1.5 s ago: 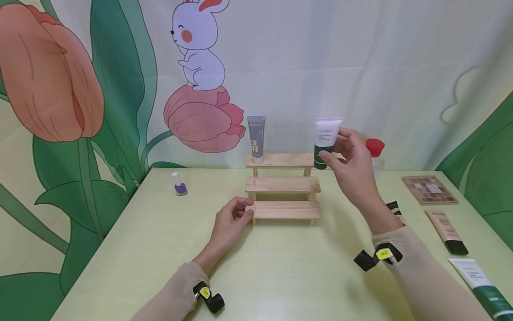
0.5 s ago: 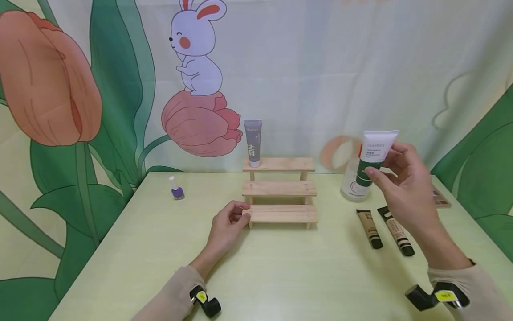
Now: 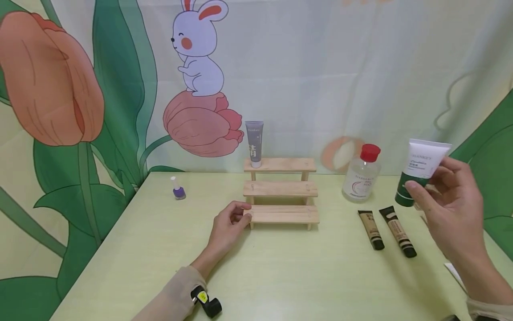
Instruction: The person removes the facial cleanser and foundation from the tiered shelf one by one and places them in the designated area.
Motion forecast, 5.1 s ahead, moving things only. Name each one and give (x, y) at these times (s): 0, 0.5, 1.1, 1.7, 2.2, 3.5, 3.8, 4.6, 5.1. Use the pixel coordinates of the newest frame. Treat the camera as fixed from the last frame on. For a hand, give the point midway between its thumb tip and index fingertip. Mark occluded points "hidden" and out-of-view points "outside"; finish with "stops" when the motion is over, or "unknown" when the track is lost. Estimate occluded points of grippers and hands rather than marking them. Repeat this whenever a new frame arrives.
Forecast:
white and green cleanser tube: (418, 171) (446, 208) (447, 255) (430, 278) (429, 284) stops
right hand: (405, 171) (432, 201) (429, 240) (417, 262) (415, 267) (389, 202) (354, 182) (296, 153) (272, 146)

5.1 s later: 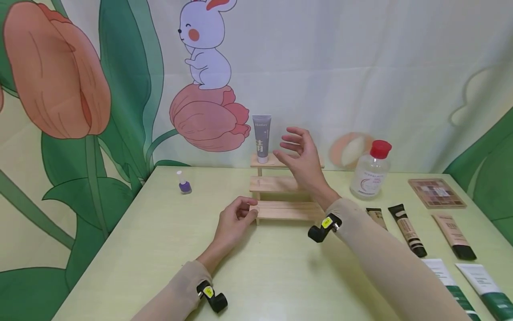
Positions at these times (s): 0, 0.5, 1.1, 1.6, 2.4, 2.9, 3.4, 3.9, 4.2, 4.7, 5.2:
gray-purple cleanser tube: (262, 137) (262, 137) (268, 138) (291, 137) (367, 132) (404, 153) (422, 192) (424, 230) (423, 254) (412, 281) (403, 290)
right hand: (279, 142) (265, 139) (267, 140) (289, 139) (356, 137) (392, 155) (410, 186) (411, 215) (408, 234) (397, 254) (384, 261)

